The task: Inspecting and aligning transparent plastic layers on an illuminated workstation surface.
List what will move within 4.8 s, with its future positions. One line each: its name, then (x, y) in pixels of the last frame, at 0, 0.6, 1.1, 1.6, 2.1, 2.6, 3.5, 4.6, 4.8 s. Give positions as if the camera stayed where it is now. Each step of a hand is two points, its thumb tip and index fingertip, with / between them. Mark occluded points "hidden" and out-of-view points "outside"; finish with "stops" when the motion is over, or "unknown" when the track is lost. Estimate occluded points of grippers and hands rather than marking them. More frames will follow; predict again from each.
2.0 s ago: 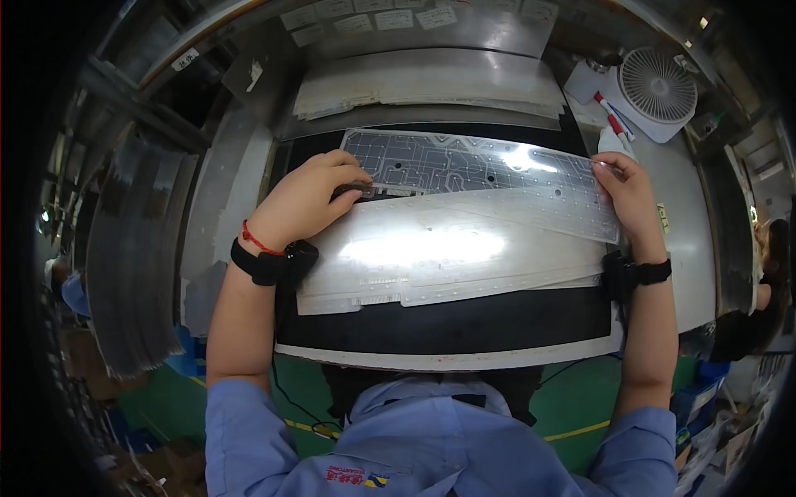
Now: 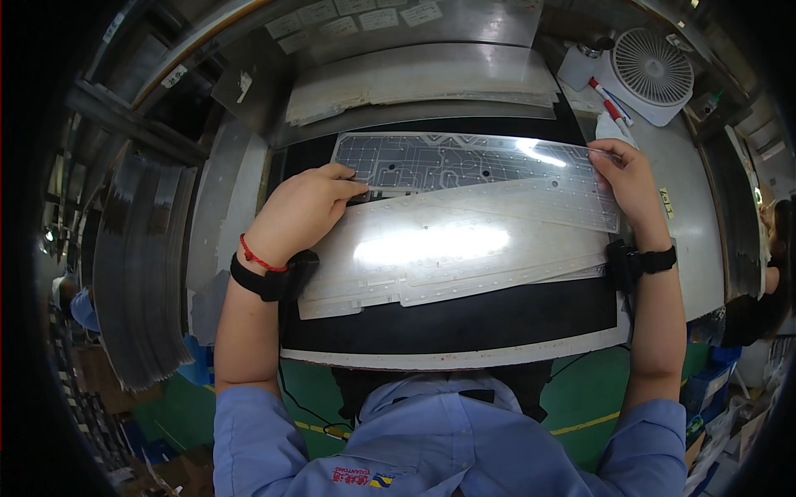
transparent printed circuit sheet: (479, 175) (476, 170) (470, 165) (475, 170) (475, 170) (467, 166) (469, 166) (459, 134) (452, 132)
left hand: (339, 198)/(357, 188) (337, 170)/(334, 165) (319, 140)/(322, 130) (360, 171)/(348, 174) (367, 196)/(350, 176) (297, 135)/(307, 143) (332, 160)/(334, 166) (333, 151)/(346, 145) (331, 141)/(345, 142)

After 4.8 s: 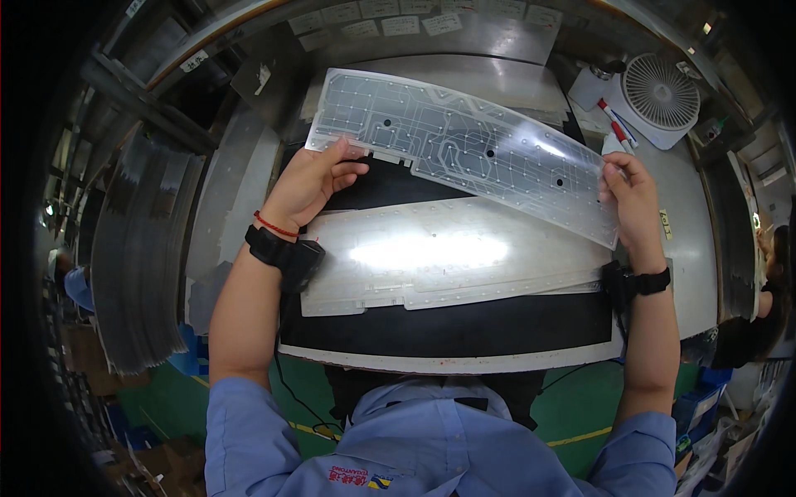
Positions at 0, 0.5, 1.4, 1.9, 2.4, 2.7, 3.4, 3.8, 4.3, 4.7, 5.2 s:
transparent printed circuit sheet: (464, 143) (451, 154) (460, 163) (431, 83) stops
transparent printed circuit sheet: hidden hidden hidden (455, 248) (460, 240) (470, 228) (473, 204) (473, 177) stops
left hand: (346, 142)/(358, 144) (345, 142)/(350, 144) (314, 134)/(324, 136) (296, 124)/(309, 120) (303, 129)/(318, 126) (326, 143)/(343, 145) (345, 162)/(351, 164) (342, 149)/(349, 152) (335, 146)/(336, 141) (335, 144)/(329, 131) (337, 144)/(327, 130)
right hand: (605, 166)/(601, 159) (593, 171)/(587, 163) (611, 161)/(600, 151) (588, 186)/(584, 174) (594, 186)/(587, 182) (605, 169)/(598, 169) (603, 173)/(598, 168) (609, 165)/(605, 161) stops

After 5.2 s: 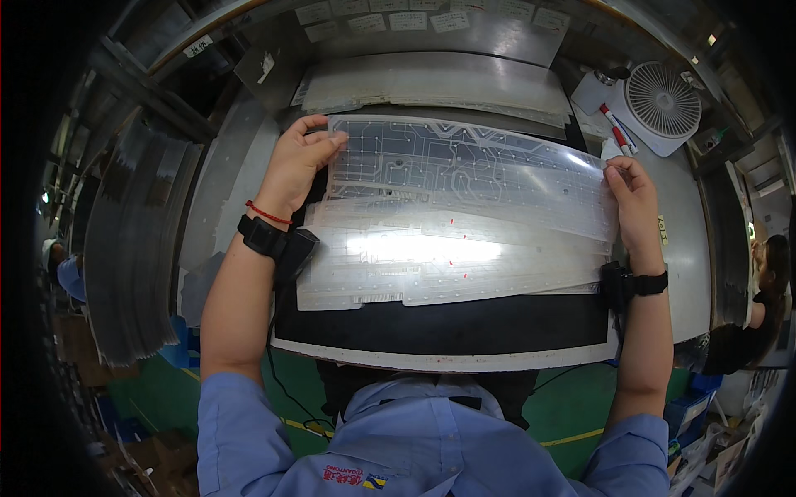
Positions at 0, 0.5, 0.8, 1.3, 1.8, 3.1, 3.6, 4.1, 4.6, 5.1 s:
transparent printed circuit sheet: (474, 170) (474, 170) (474, 170) (474, 172) (474, 169) (457, 105) (449, 76) stops
transparent printed circuit sheet: hidden hidden hidden hidden hidden (471, 205) (466, 205) (457, 213) stops
left hand: (339, 136)/(330, 122) (337, 135)/(328, 121) (337, 135)/(328, 121) (339, 135)/(333, 122) (323, 126)/(323, 119) (306, 118)/(320, 116) (389, 200)/(398, 194) (412, 248)/(418, 240) stops

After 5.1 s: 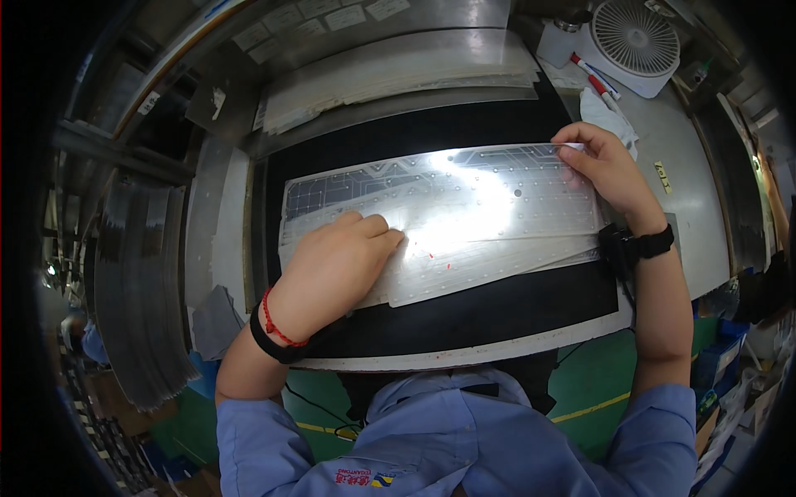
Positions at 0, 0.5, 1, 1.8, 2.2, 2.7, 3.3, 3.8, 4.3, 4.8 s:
left hand: (385, 249)/(394, 237) (381, 231)/(382, 223) (407, 222)/(392, 212) (403, 253)/(413, 245) (397, 256)/(409, 248) (395, 260)/(411, 248) (397, 221)/(382, 216) (377, 207)/(371, 212) (415, 247)/(414, 242) (413, 274)/(423, 264)

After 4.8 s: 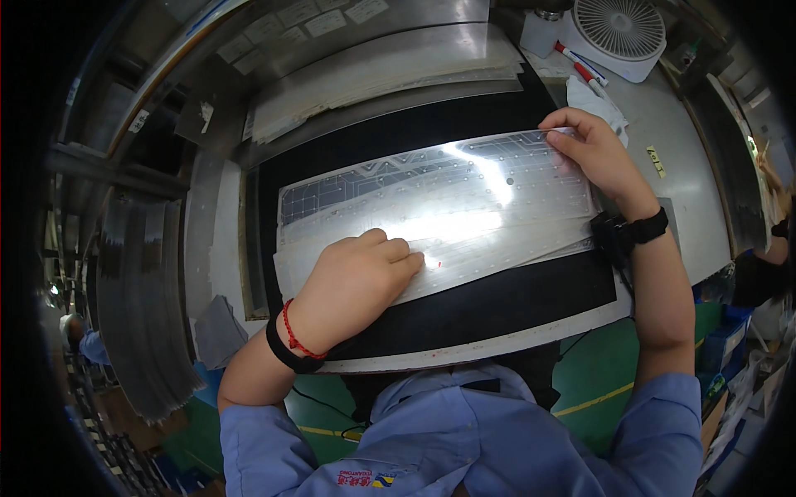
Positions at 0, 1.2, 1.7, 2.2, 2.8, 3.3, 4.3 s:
left hand: (404, 273)/(414, 263) (401, 277)/(415, 265) (403, 315)/(407, 296) (417, 288)/(430, 272) (411, 288)/(424, 275) (414, 289)/(426, 277) (424, 309)/(421, 286)

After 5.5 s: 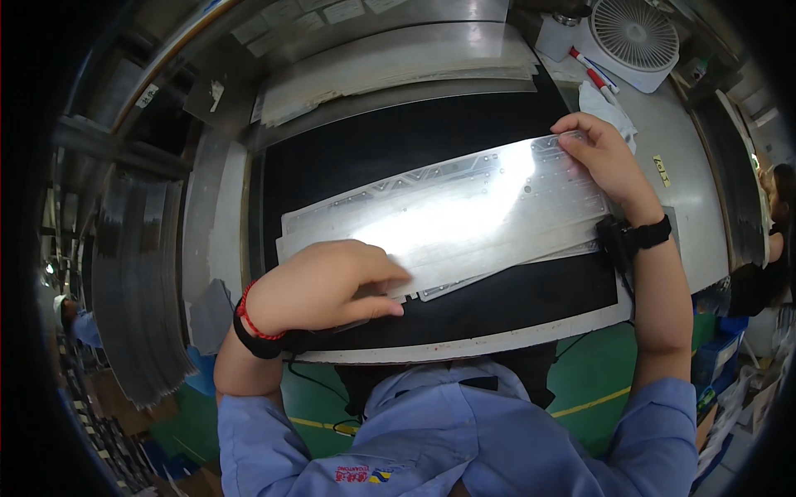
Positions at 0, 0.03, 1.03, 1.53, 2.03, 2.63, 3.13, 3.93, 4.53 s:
transparent printed circuit sheet: (445, 214) (445, 212) (447, 201) (448, 207) (448, 208) (448, 210) (447, 188) (437, 129) (386, 62)
left hand: (394, 319)/(407, 281) (395, 308)/(406, 267) (400, 303)/(423, 266) (400, 351)/(409, 326) (397, 365)/(414, 336) (405, 341)/(433, 306) (403, 278)/(421, 240) (291, 139)/(307, 139) (267, 131)/(281, 123)
right hand: (560, 139)/(554, 135) (561, 138)/(555, 133) (563, 136)/(557, 132) (562, 138)/(557, 133) (563, 138)/(556, 134) (561, 139)/(556, 134) (564, 136)/(556, 130) (588, 113)/(578, 100) (566, 152)/(563, 144)

